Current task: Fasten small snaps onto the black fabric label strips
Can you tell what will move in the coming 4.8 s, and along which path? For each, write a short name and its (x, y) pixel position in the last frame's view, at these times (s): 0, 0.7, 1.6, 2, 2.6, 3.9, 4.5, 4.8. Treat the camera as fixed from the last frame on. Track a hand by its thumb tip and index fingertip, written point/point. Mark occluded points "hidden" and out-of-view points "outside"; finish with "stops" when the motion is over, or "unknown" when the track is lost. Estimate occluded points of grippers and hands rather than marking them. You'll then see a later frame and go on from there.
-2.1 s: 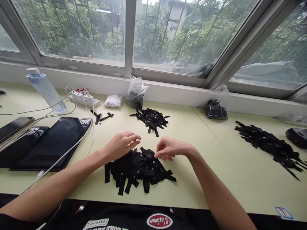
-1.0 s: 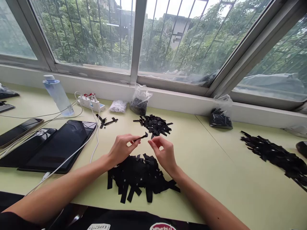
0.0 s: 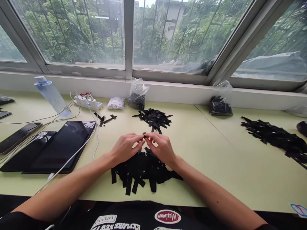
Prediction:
black fabric label strip: (144, 135) (144, 137) (143, 137) (142, 139) (142, 139) (136, 133) (137, 138) (137, 138)
left hand: (144, 142)/(147, 139) (144, 140)/(148, 139) (143, 140)/(146, 142) (142, 142)/(144, 144) (143, 143)/(144, 146) (135, 137)/(136, 139) (138, 137)/(139, 139) (137, 137)/(139, 138)
right hand: (147, 139)/(144, 137) (149, 140)/(144, 140) (147, 143)/(142, 141) (147, 143)/(142, 143) (146, 146)/(143, 146) (146, 137)/(144, 139) (144, 136)/(139, 135) (143, 136)/(139, 137)

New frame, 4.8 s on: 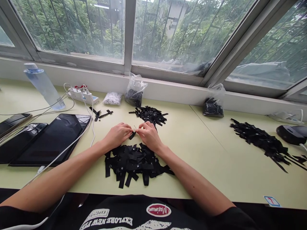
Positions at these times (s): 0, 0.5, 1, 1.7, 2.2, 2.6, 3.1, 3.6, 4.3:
black fabric label strip: (132, 134) (141, 131) (143, 129) (128, 122) (131, 125) (134, 129) (139, 130) (139, 130) (136, 134)
left hand: (133, 133)/(135, 134) (123, 137)/(125, 144) (130, 137)/(132, 141) (129, 122)/(129, 121) (132, 126)/(133, 125) (135, 130)/(136, 129) (137, 133)/(139, 131) (138, 134)/(140, 132) (137, 133)/(137, 133)
right hand: (139, 132)/(135, 133) (145, 129)/(144, 130) (144, 129)/(144, 132) (135, 134)/(133, 133) (138, 133)/(136, 136) (142, 134)/(140, 133) (141, 133)/(139, 134) (140, 133)/(140, 134) (140, 133)/(141, 128)

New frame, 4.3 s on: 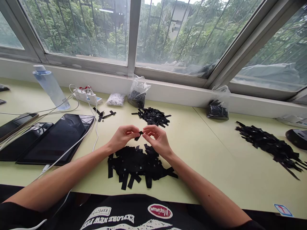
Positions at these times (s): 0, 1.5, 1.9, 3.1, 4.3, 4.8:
black fabric label strip: (139, 135) (132, 131) (137, 133) (140, 128) (133, 125) (133, 127)
left hand: (141, 135)/(140, 135) (134, 129)/(135, 126) (139, 133)/(138, 131) (140, 131)/(141, 131) (135, 125)/(134, 124) (135, 126)/(134, 123)
right hand: (144, 134)/(144, 130) (142, 137)/(141, 139) (141, 132)/(142, 133) (144, 135)/(143, 128) unknown

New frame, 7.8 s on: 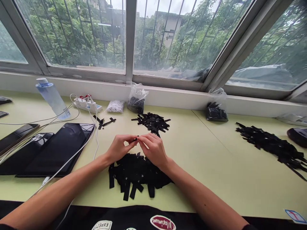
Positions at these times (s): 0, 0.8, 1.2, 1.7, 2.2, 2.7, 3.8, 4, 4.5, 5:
left hand: (138, 142)/(140, 139) (137, 140)/(141, 138) (137, 141)/(140, 139) (136, 141)/(140, 142) (134, 141)/(136, 144) (136, 140)/(135, 144) (132, 141)/(134, 143) (134, 142)/(136, 143) (134, 142)/(136, 143) (133, 142)/(131, 143)
right hand: (140, 141)/(136, 141) (141, 140)/(138, 140) (140, 141)/(137, 141) (140, 142)/(137, 143) (137, 142)/(137, 146) (137, 141)/(137, 144) (145, 142)/(145, 144) (143, 141)/(143, 144) (144, 139)/(142, 139) (144, 140)/(138, 141)

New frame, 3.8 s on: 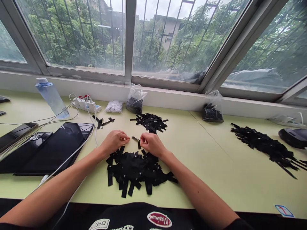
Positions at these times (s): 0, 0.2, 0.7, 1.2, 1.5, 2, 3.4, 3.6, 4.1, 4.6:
black fabric label strip: (138, 141) (137, 141) (137, 140) (137, 139) (138, 139) (136, 136) (129, 131) (130, 132) (132, 136) (135, 134)
left hand: (131, 141)/(132, 142) (133, 142)/(135, 143) (133, 142)/(135, 142) (132, 142)/(129, 143) (133, 139)/(132, 140) (136, 141)/(135, 137) (129, 130)/(129, 132) (131, 131)/(130, 132) (132, 132)/(133, 134) (134, 136)/(135, 133)
right hand: (143, 142)/(143, 144) (141, 141)/(141, 143) (142, 139)/(140, 139) (142, 139)/(136, 141) (141, 139)/(138, 142) (139, 135)/(139, 137) (142, 137)/(141, 140) (143, 136)/(140, 139) (137, 138)/(135, 137) (137, 137)/(136, 138)

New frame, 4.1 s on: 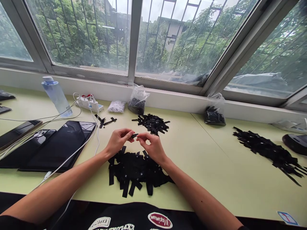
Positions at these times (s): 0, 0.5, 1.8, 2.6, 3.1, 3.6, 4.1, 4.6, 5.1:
black fabric label strip: (134, 136) (137, 134) (136, 141) (140, 140) (138, 142) stops
left hand: (134, 132)/(135, 134) (136, 137)/(137, 134) (138, 140)/(140, 138) (133, 139)/(134, 139) (132, 140)/(133, 141) (137, 135)/(137, 136) (139, 138)/(140, 139) stops
right hand: (139, 139)/(137, 137) (139, 138)/(138, 138) (140, 138)/(138, 136) (146, 139)/(139, 139) (143, 141)/(137, 141) (145, 143)/(138, 143) (145, 143)/(138, 142) (144, 141)/(140, 141) (142, 142)/(138, 142)

